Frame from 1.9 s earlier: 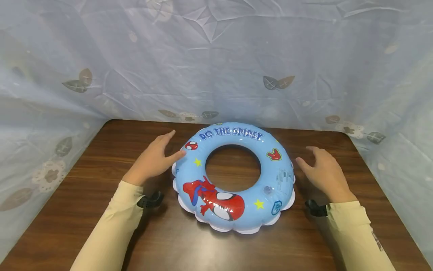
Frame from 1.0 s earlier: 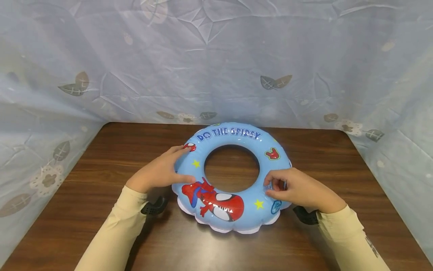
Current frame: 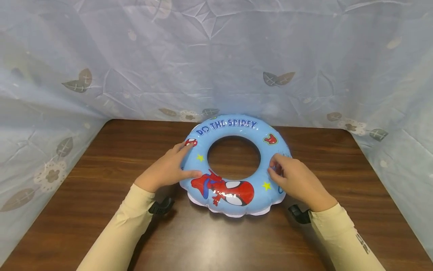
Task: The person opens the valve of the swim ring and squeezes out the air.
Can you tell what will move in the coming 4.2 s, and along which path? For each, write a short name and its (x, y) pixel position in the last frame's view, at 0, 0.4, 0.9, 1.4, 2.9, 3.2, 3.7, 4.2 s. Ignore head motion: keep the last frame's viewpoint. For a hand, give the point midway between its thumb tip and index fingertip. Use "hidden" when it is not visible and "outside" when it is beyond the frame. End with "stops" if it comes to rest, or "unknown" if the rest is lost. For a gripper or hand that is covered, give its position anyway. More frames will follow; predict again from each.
left hand: (197, 159) (197, 159) (197, 159) (197, 159) (209, 169) (210, 174) (212, 177) (214, 181)
right hand: (269, 172) (270, 173) (271, 171) (271, 169) (242, 191) (244, 195) (254, 188) (267, 176)

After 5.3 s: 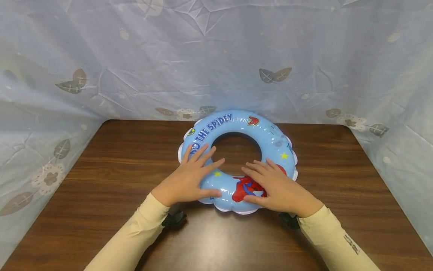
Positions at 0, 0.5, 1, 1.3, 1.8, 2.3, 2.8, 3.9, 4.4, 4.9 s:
left hand: (222, 176) (224, 178) (223, 181) (223, 182) (223, 182) (223, 183) (224, 184) (230, 186) (232, 188) (235, 189)

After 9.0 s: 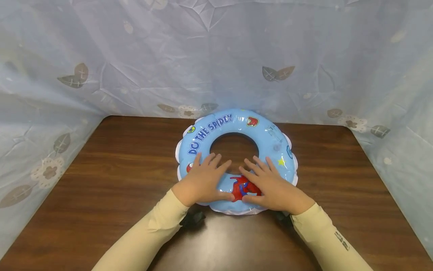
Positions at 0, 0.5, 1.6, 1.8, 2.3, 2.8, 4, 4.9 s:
left hand: (233, 178) (224, 175) (227, 177) unknown
right hand: (241, 182) (246, 175) (247, 177) unknown

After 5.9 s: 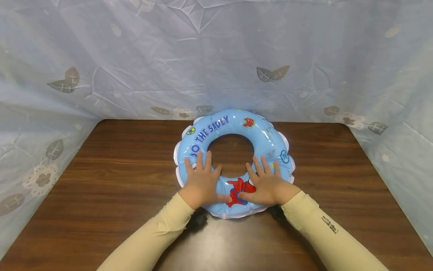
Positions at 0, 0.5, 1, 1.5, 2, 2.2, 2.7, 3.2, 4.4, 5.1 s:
right hand: (242, 179) (243, 177) (242, 178) (233, 194) (232, 197) (233, 196) (233, 197) (238, 193) (245, 189) unknown

